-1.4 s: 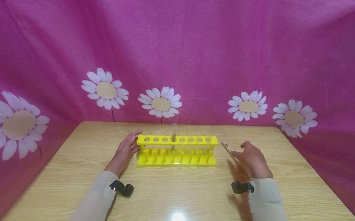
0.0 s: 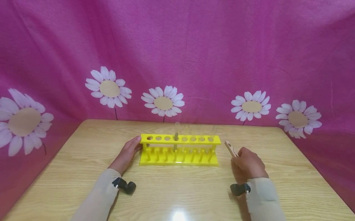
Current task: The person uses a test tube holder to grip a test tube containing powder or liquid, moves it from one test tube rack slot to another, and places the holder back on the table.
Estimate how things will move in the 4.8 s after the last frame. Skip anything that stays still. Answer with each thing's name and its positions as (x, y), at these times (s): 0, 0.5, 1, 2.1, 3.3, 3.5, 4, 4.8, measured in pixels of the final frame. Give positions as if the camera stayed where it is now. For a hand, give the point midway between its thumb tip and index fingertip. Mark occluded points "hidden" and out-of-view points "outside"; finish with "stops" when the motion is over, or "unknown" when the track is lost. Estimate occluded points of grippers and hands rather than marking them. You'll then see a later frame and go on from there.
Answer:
wooden test tube holder clamp: (234, 152) (235, 152) (238, 147) (235, 120) (192, 126) (188, 127) (187, 127) (186, 130)
right hand: (236, 158) (237, 158) (241, 149) (234, 125) (196, 133) (194, 132) (192, 132) (191, 136)

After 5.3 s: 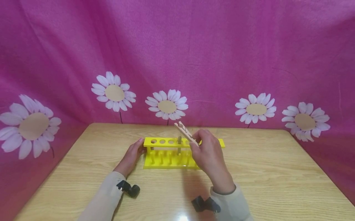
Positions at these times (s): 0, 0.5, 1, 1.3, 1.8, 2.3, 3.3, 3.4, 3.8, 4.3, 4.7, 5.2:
wooden test tube holder clamp: (189, 135) (188, 136) (187, 141) (187, 143) (188, 144) (188, 145) (187, 145) (187, 144) (187, 143) (187, 141) (188, 138) (190, 135)
glass test tube with brown powder: (180, 141) (180, 141) (180, 141) (180, 141) (180, 141) (179, 140) (180, 140) (180, 140) (179, 138) (179, 136) (180, 133) (182, 131)
right hand: (194, 140) (193, 141) (192, 143) (193, 145) (193, 146) (193, 147) (192, 153) (192, 153) (192, 152) (193, 152) (195, 150) (197, 149)

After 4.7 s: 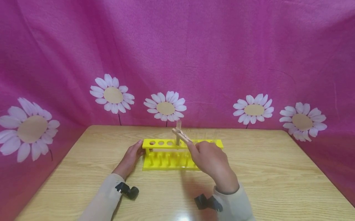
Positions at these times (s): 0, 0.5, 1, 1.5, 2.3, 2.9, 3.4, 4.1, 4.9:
wooden test tube holder clamp: (186, 139) (188, 136) (189, 133) (183, 134) (180, 137) (179, 139) (178, 143) (177, 146) (178, 146)
glass test tube with brown powder: (178, 134) (180, 132) (180, 128) (174, 130) (172, 132) (171, 135) (170, 139) (170, 141) (170, 142)
right hand: (193, 151) (195, 150) (197, 147) (192, 148) (188, 150) (186, 151) (186, 153) (185, 155) (183, 153)

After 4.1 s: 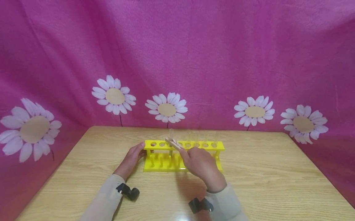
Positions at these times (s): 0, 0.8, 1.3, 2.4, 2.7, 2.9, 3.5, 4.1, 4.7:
wooden test tube holder clamp: (179, 147) (179, 147) (179, 148) (179, 144) (179, 143) (180, 141) (184, 136) (192, 132) (202, 127)
right hand: (186, 156) (184, 154) (184, 155) (185, 154) (185, 153) (186, 152) (188, 148) (196, 145) (203, 135)

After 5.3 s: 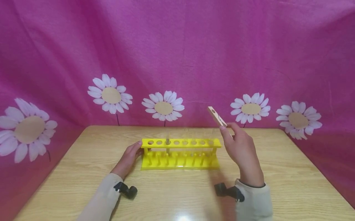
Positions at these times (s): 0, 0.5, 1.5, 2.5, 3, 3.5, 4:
wooden test tube holder clamp: (220, 121) (231, 131) (235, 150) (233, 152) stops
right hand: (223, 125) (232, 133) (236, 150) (237, 156) (236, 159) (234, 155) (234, 155)

